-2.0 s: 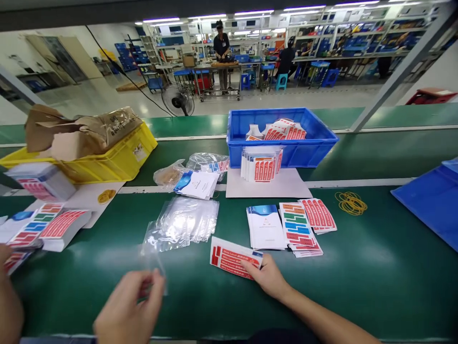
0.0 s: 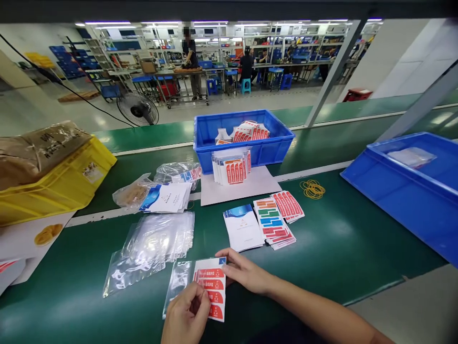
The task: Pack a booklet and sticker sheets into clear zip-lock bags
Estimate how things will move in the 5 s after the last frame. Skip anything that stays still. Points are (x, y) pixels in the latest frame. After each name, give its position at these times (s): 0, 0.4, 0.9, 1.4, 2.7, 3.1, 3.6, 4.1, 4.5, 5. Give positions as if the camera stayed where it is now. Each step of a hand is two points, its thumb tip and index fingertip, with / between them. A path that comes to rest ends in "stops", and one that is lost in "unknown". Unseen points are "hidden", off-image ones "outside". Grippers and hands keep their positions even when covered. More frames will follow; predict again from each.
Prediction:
booklet and sticker sheet set: (211, 287) (223, 303) (215, 279) (217, 278) (231, 290) (231, 295) (230, 298) (226, 285) (225, 193) (232, 172)
clear zip-lock bag: (182, 290) (224, 301) (214, 278) (217, 277) (231, 288) (231, 293) (230, 295) (226, 282) (225, 189) (232, 169)
left hand: (207, 292)/(203, 310) (221, 283)/(220, 298) (211, 254)/(210, 262) (210, 251)/(209, 256) (216, 264)/(212, 276) (220, 268)/(218, 278) (221, 269)/(220, 276) (205, 260)/(205, 269) (188, 245)/(191, 249) (197, 246)/(196, 252)
right hand: (221, 268)/(216, 264) (217, 274)/(217, 274) (222, 261)/(222, 258) (222, 269)/(219, 263) (228, 256)/(233, 263) (224, 266)/(227, 273) (221, 268)/(227, 275) (224, 267)/(226, 268) (229, 188)/(231, 187) (236, 263)/(228, 228)

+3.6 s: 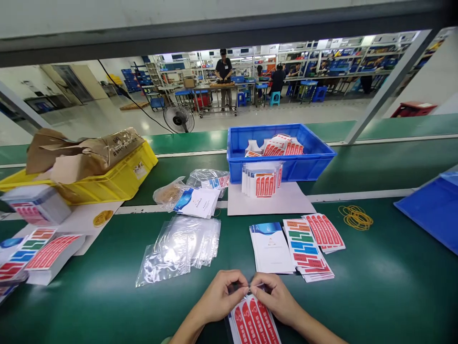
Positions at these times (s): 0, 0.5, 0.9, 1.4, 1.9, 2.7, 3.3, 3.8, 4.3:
booklet and sticker sheet set: (253, 322) (249, 306) (254, 204) (262, 185) stops
clear zip-lock bag: (253, 319) (249, 302) (254, 201) (262, 182) stops
white and blue booklet: (271, 247) (271, 247) (271, 247) (268, 242) (267, 247) (237, 268) (237, 266) (250, 280) (249, 269)
multicolour sticker sheet: (305, 246) (305, 246) (305, 246) (305, 246) (305, 246) (305, 246) (306, 246) (246, 292) (234, 278)
left hand: (251, 288)/(249, 296) (235, 274)/(234, 283) (220, 254)/(221, 258) (226, 257)/(225, 262) (247, 266)/(260, 274) (236, 264)/(234, 253) (234, 261)/(232, 252) (234, 262)/(247, 261) (233, 271)/(229, 259)
right hand: (250, 287)/(254, 296) (255, 287)/(254, 287) (265, 203)/(266, 201) (263, 284)/(257, 244) (253, 281)/(247, 259) (284, 253)/(276, 246) (304, 227)/(301, 222) (254, 258)/(256, 255) (330, 256)/(321, 221)

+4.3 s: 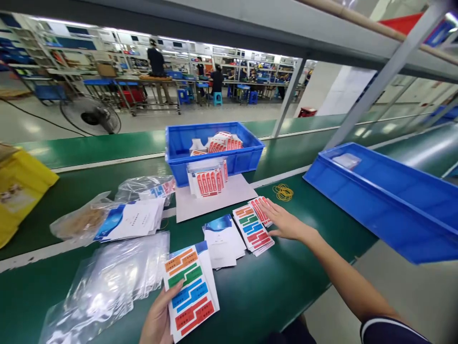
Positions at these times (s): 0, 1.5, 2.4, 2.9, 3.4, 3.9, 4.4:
white and blue booklet: (205, 273) (184, 309) (148, 339) (166, 303) (167, 301) (183, 300) (186, 320)
multicolour sticker sheet: (188, 291) outside outside (150, 318) (155, 319) (171, 323) hidden
red sticker sheet: (262, 210) (180, 316) outside (161, 311) (164, 309) (176, 315) (190, 335)
clear zip-lock bag: (82, 315) (82, 315) (68, 334) (72, 328) outside (129, 327) (167, 286)
left hand: (185, 284)/(182, 273) (178, 307)/(183, 290) (114, 319)/(104, 326) (103, 333)/outside (141, 319)/(143, 327) (172, 327)/outside (186, 317)/(188, 327)
right hand: (268, 231)/(258, 204) (182, 286)/(179, 284) (166, 330)/(158, 330) (177, 308)/(170, 305) (175, 305)/(170, 305) (190, 298)/(195, 257) (188, 307)/(187, 321)

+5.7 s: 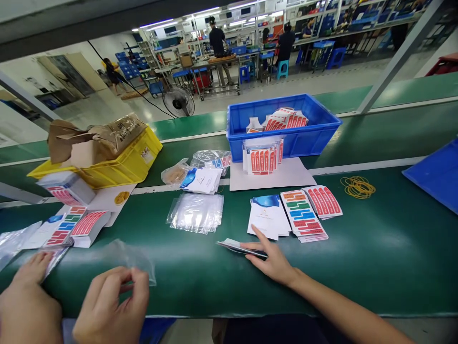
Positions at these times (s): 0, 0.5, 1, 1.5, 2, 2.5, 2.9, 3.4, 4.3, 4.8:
white and blue booklet: (242, 248) (251, 250) (256, 271) (246, 268) (230, 264) (217, 255) (239, 253) (246, 254) (249, 268) (248, 272)
red sticker sheet: (240, 250) (246, 254) (251, 274) (242, 273) (225, 265) (217, 259) (241, 258) (248, 258) (252, 270) (252, 274)
clear zip-lock bag: (132, 262) (202, 260) (207, 260) (207, 256) (212, 267) (222, 257) (242, 256) (247, 256) (250, 267) (250, 272)
left hand: (144, 268)/(142, 275) (220, 259)/(220, 268) (233, 263)/(234, 271) (232, 264)/(233, 273) (234, 265)/(235, 278) (242, 258)/(243, 267) (240, 232)/(239, 236) (237, 232)/(235, 241) (244, 242)/(243, 247) (247, 242)/(247, 248)
right hand: (250, 255)/(252, 226) (253, 249)/(249, 243) (255, 265)/(249, 260) (246, 261)/(239, 258) (240, 260)/(235, 251) (238, 248)/(240, 251) (257, 223)/(253, 235) (254, 232)/(255, 236) (254, 241)/(253, 244) (250, 244)/(248, 247)

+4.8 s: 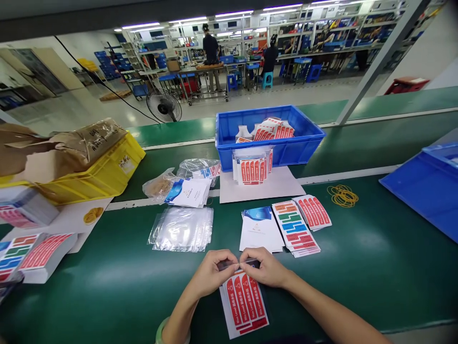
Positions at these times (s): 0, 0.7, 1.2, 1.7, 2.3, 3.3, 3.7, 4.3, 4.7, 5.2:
white and blue booklet: (243, 304) (236, 274) (249, 173) hidden hidden hidden hidden hidden hidden hidden
red sticker sheet: (246, 303) (236, 271) (250, 173) stops
clear zip-lock bag: (244, 300) (234, 267) (249, 169) stops
white and blue booklet: (260, 227) (260, 227) (260, 227) (253, 239) (228, 250) (249, 261) (247, 259) stops
multicolour sticker sheet: (294, 226) (294, 226) (294, 226) (294, 226) (293, 224) (241, 262) (236, 257) stops
left hand: (240, 266)/(240, 272) (220, 256)/(216, 266) (207, 241)/(211, 242) (238, 249)/(243, 252) (226, 246)/(227, 240) (238, 254)/(240, 241) (243, 259)/(231, 239) stops
right hand: (243, 267)/(242, 271) (246, 267)/(249, 264) (255, 180)/(256, 166) (257, 266)/(245, 247) (293, 222)/(288, 206) (243, 237)/(247, 236) (316, 228)/(309, 209) (325, 222)/(313, 217) (319, 230)/(313, 226) (324, 223)/(312, 214)

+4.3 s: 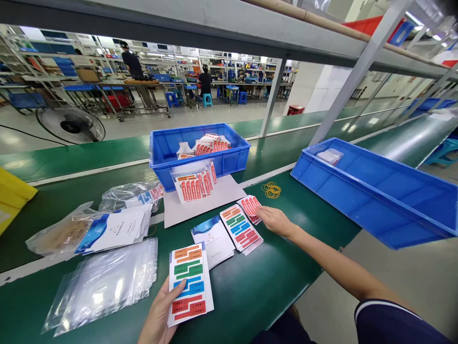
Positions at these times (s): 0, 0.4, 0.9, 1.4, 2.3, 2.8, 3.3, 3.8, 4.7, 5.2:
white and blue booklet: (200, 280) (200, 280) (200, 281) (199, 280) (199, 281) (199, 278) (179, 327) (179, 331) (185, 280) (185, 280)
multicolour sticker sheet: (188, 283) (188, 283) (189, 283) (188, 283) (188, 285) (193, 280) (186, 318) (183, 329) hidden hidden
red sticker sheet: (251, 208) (252, 209) (250, 209) (252, 208) (250, 208) (201, 259) (180, 335) (181, 336) (190, 293) (190, 293)
clear zip-lock bag: (97, 290) (97, 290) (97, 290) (97, 290) (97, 290) (97, 290) (97, 290) (105, 285) (177, 263) (178, 259)
left hand: (193, 283)/(183, 266) (193, 284)/(183, 265) (194, 282)/(184, 265) (192, 281)/(185, 265) (192, 283)/(186, 266) (176, 278)/(182, 262) (178, 336)/(188, 314) (142, 294)/(137, 297) (190, 280)/(188, 291) (187, 284)/(192, 286)
right hand: (262, 217)/(254, 216) (259, 225)/(255, 223) (261, 218)/(253, 213) (263, 214)/(263, 217) (259, 216)/(246, 206) (219, 269)/(207, 246) (204, 301)/(199, 257) (198, 324)/(187, 321) (192, 274)/(187, 283) (193, 278)/(189, 285)

